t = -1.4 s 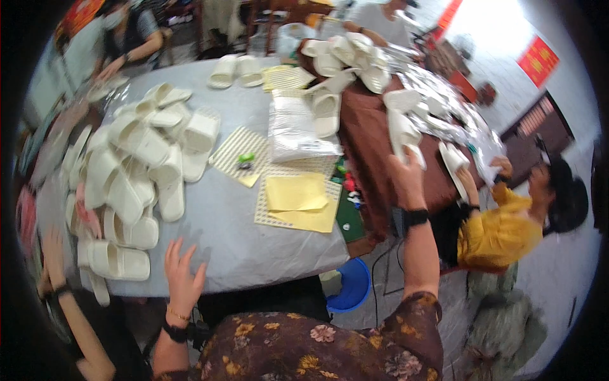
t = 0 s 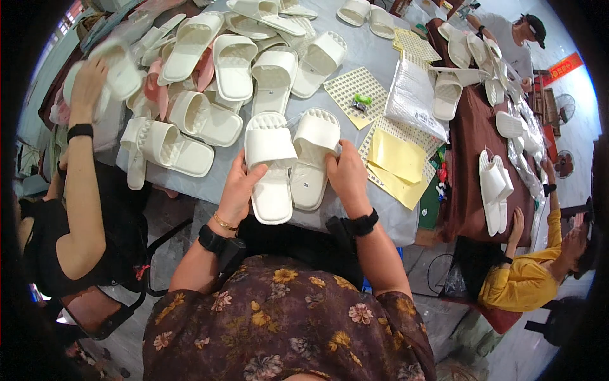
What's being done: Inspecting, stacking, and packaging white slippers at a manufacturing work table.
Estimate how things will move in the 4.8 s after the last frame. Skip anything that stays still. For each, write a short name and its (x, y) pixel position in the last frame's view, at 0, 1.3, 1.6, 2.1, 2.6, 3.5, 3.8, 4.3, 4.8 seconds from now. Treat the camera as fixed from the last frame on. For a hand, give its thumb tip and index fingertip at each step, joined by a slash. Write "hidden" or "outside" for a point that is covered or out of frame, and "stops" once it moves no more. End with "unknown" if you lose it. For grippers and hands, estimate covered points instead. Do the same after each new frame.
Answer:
white slipper (left foot): (270, 167) (292, 147) stops
white slipper (right foot): (313, 157) (337, 167) stops
left hand: (263, 166)/(258, 147) (319, 216)/(334, 202) (321, 215)/(334, 202) unknown
right hand: (330, 154)/(341, 144) (405, 144)/(404, 142) (402, 142)/(401, 141) (402, 144)/(401, 143) (404, 144)/(402, 142) (402, 145)/(404, 142) (409, 146)/(408, 147) (342, 199)/(344, 200) (340, 200)/(344, 200)

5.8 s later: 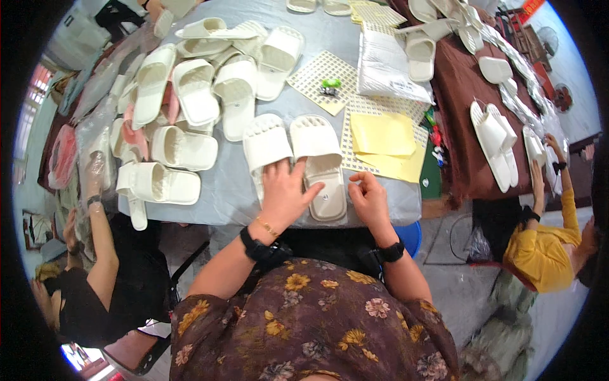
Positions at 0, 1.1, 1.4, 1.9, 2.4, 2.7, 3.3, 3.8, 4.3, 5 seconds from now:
white slipper (right foot): (318, 164) (189, 67) stops
white slipper (left foot): (490, 145) (490, 145) (481, 136) (442, 135) (430, 171) (404, 169) (374, 158) (264, 173) (276, 169) (267, 156)
white slipper (right foot): (504, 141) (504, 141) (503, 141) (474, 125) (367, 131) (344, 143) (330, 147) (315, 161) (322, 161) (321, 157)
left hand: (318, 184)/(303, 164) (245, 143)/(238, 115) (276, 188)/(270, 165) (295, 192)/(286, 168) (319, 206)/(315, 171) (306, 207)/(307, 180) (297, 205)/(286, 171) (272, 186)/(266, 167) (280, 188)/(262, 158) (316, 210)/(307, 174)
right hand: (351, 185)/(353, 181) (402, 167)/(401, 165) (497, 149)/(507, 147) (468, 131)/(471, 133) (399, 152)/(395, 137) (366, 142)/(363, 127) (362, 167)/(357, 150) (319, 176)/(319, 157) (336, 182)/(339, 165) (330, 192)/(329, 189)

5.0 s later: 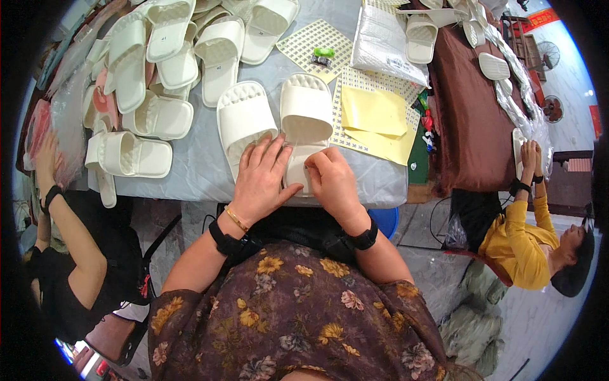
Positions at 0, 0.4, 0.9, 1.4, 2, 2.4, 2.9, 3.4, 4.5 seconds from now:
right hand: (313, 167)/(312, 164) (315, 169)/(312, 164) (312, 168)/(313, 162) (401, 161)/(402, 159) (412, 163)/(416, 165) (415, 163)/(417, 163) (391, 126)/(392, 124) (371, 152)/(371, 148) (372, 154)/(371, 151)

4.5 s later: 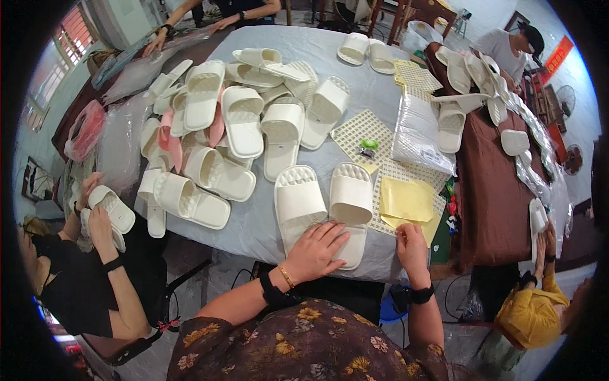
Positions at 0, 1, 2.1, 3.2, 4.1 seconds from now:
right hand: (401, 235)/(401, 233) (398, 235)/(398, 232) (398, 234)/(396, 231) (386, 242)/(391, 233) (352, 238)/(351, 231)

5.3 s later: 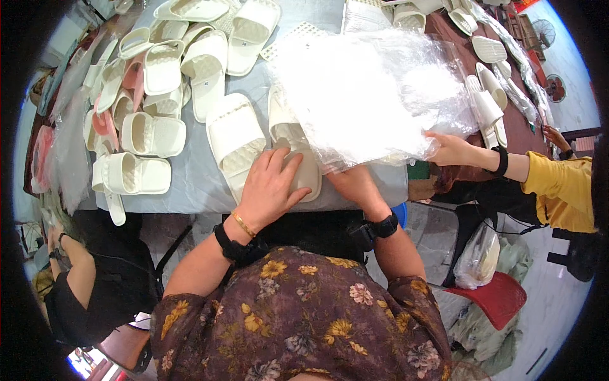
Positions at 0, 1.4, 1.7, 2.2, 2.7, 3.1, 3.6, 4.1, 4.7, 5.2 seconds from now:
white slipper (left foot): (236, 140) (236, 140) (236, 140) (236, 140) (236, 140) (236, 140) (236, 140) (236, 140) (236, 140) (241, 165)
bundle of clear plastic bags: (366, 98) (377, 56) outside hidden (40, 90) (65, 89) (74, 98) (66, 111) (48, 133) (48, 133)
left hand: (304, 192)/(299, 157) (361, 99)/(350, 98) (338, 21)/(329, 23) unknown
right hand: (322, 164)/(322, 144) (333, 134)/(359, 104) (354, 140)/(357, 117) (351, 141)/(350, 130) (353, 142)/(350, 135) (349, 149)/(346, 143) (345, 149)/(342, 146) (337, 145)/(332, 139) (326, 153)/(321, 146) (338, 160)/(333, 153)

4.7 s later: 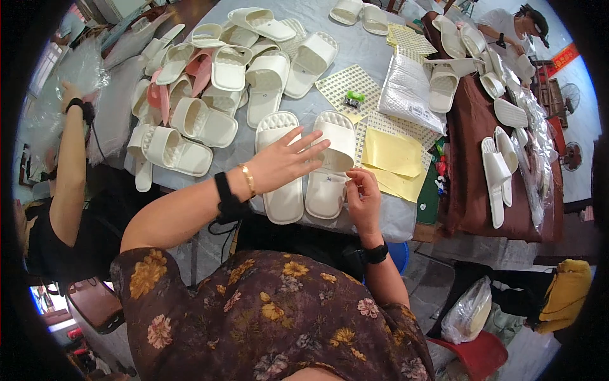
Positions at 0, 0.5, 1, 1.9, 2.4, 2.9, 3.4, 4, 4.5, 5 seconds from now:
white slipper (left foot): (281, 170) (280, 172) (210, 10) hidden hidden hidden hidden hidden hidden hidden
white slipper (right foot): (330, 167) (329, 163) (229, 31) hidden hidden hidden hidden hidden hidden hidden
white slipper (left foot): (494, 179) (494, 179) (494, 179) (479, 148) (438, 179) (296, 165) (278, 94) (283, 134) (271, 166) (275, 148)
white slipper (right foot): (506, 160) (506, 160) (506, 160) (502, 154) (463, 146) (317, 127) (310, 69) (314, 102) (318, 152) (321, 149)
left hand: (299, 165)/(316, 156) (304, 146)/(302, 141) (191, 24)/(212, 3) (237, 188)/(240, 166) (273, 186)/(274, 162) (218, 158)/(191, 140) (236, 127)/(218, 105) (262, 158)/(246, 126) (282, 204)/(276, 175) (308, 199)/(317, 177)
right hand: (351, 182)/(349, 175) (360, 191)/(358, 184) (367, 188)/(367, 181) (491, 151)/(497, 147) (461, 168)/(463, 158) (320, 145)/(323, 141) (297, 77)/(298, 73) (301, 114)/(307, 108) (335, 183)/(347, 165) (325, 196)/(332, 185)

